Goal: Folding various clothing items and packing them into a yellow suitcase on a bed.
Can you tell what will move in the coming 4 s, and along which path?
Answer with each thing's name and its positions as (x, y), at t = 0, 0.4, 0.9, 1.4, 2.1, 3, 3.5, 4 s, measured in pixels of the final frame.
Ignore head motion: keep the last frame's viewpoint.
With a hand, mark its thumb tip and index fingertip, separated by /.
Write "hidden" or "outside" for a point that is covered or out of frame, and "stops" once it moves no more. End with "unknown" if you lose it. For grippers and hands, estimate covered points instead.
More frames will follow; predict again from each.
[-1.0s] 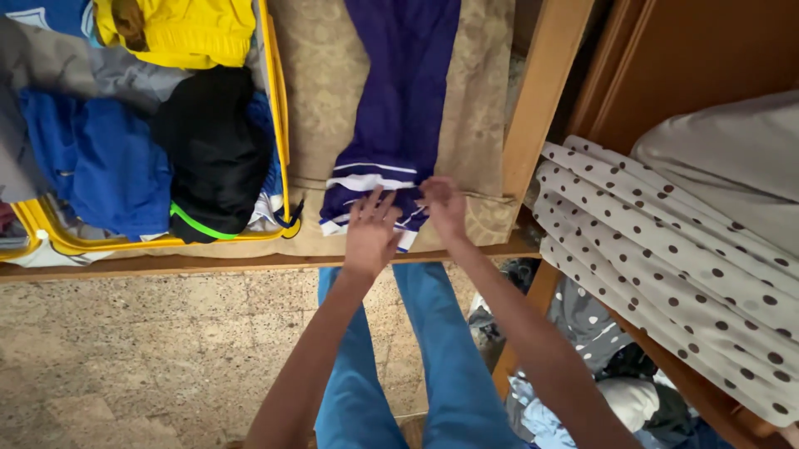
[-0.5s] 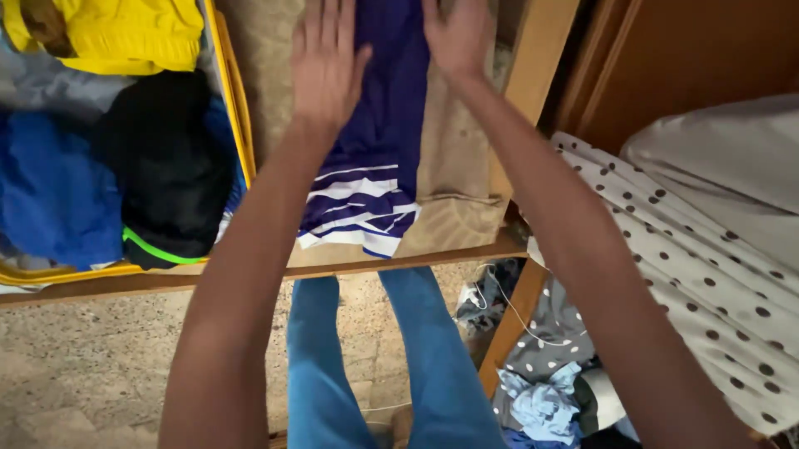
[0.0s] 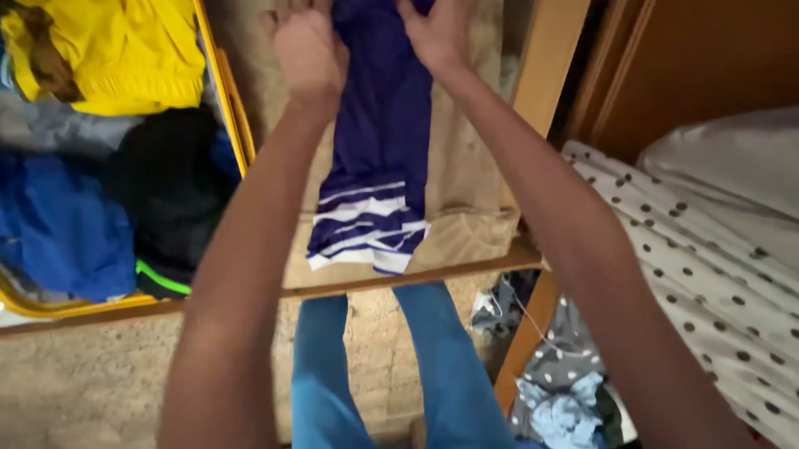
purple garment with white stripes: (377, 137) (372, 199) (369, 230) (374, 226) (360, 231) (318, 238) (281, 252) (336, 258)
left hand: (327, 47)/(322, 4) (323, 260)/(324, 244) (342, 255)/(325, 220) (344, 202)/(354, 170) (353, 247)/(299, 222) (318, 256)/(294, 229) (267, 285)/(278, 265) (342, 277)/(334, 261)

